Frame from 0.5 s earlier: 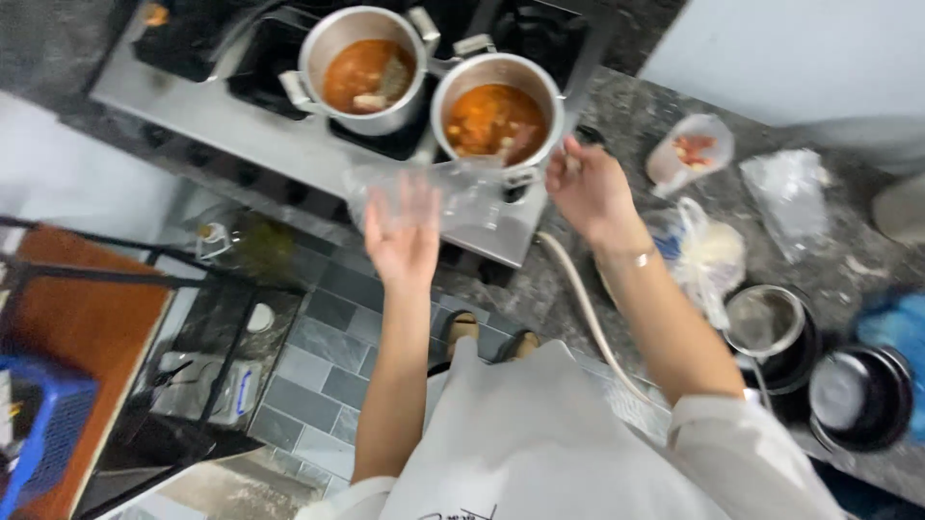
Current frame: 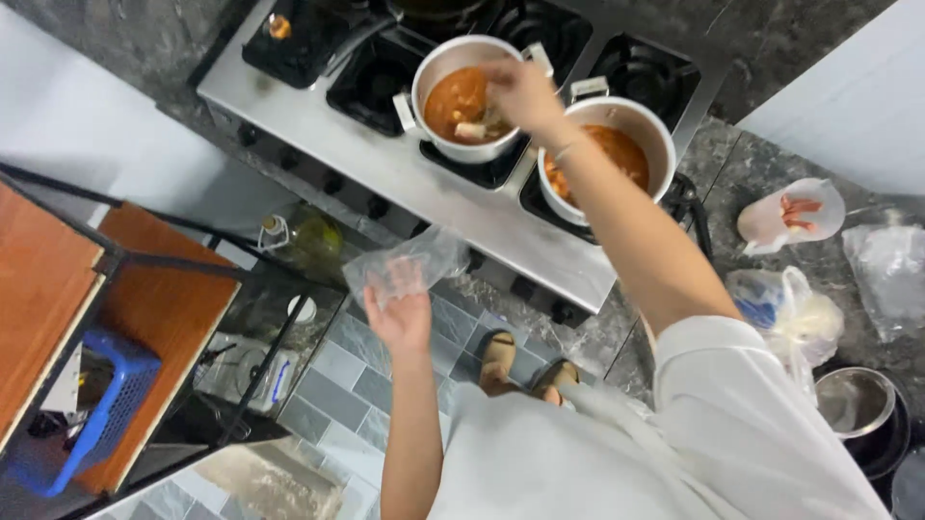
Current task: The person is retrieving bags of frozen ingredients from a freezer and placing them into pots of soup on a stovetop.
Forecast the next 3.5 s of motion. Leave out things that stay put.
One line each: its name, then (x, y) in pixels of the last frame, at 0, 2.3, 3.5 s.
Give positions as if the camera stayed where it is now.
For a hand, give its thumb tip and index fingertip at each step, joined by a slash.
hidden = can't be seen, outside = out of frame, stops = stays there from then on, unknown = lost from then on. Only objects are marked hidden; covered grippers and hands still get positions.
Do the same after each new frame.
left hand: (368, 289)/(376, 272) (465, 329)/(471, 321) outside
right hand: (497, 92)/(486, 69) (830, 316)/(853, 315) outside

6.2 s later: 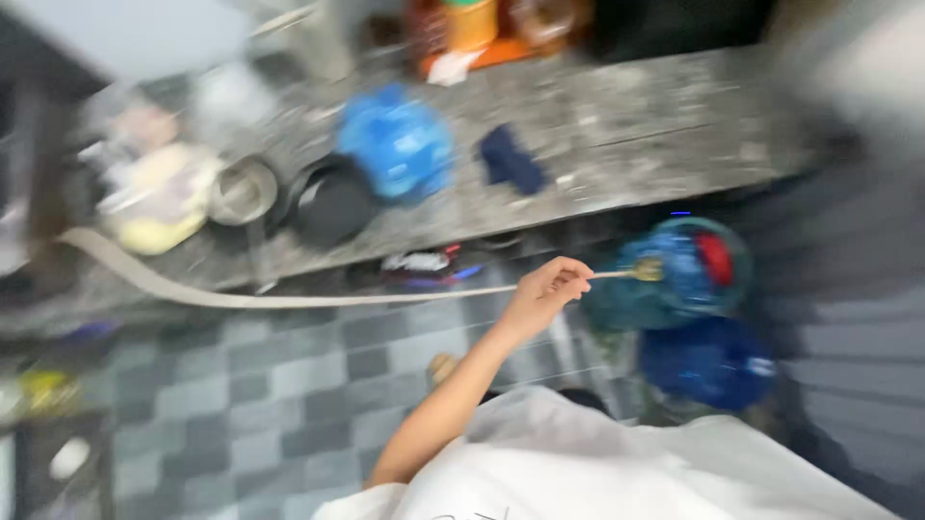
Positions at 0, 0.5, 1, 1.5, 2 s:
empty metal pot: hidden (525, 159) (397, 96) hidden hidden
translucent grocery bag with yellowish food: (159, 198) (159, 198) (159, 198) (155, 196) (129, 196)
left hand: (583, 285)/(585, 278) (355, 336)/(358, 330) (197, 268)/(190, 261) (158, 211)/(156, 202) (54, 197)/(56, 199)
right hand: (800, 36)/(832, 44) (512, 108)/(530, 100) (284, 134)/(271, 130) (157, 199)/(153, 188) (196, 143)/(196, 152)

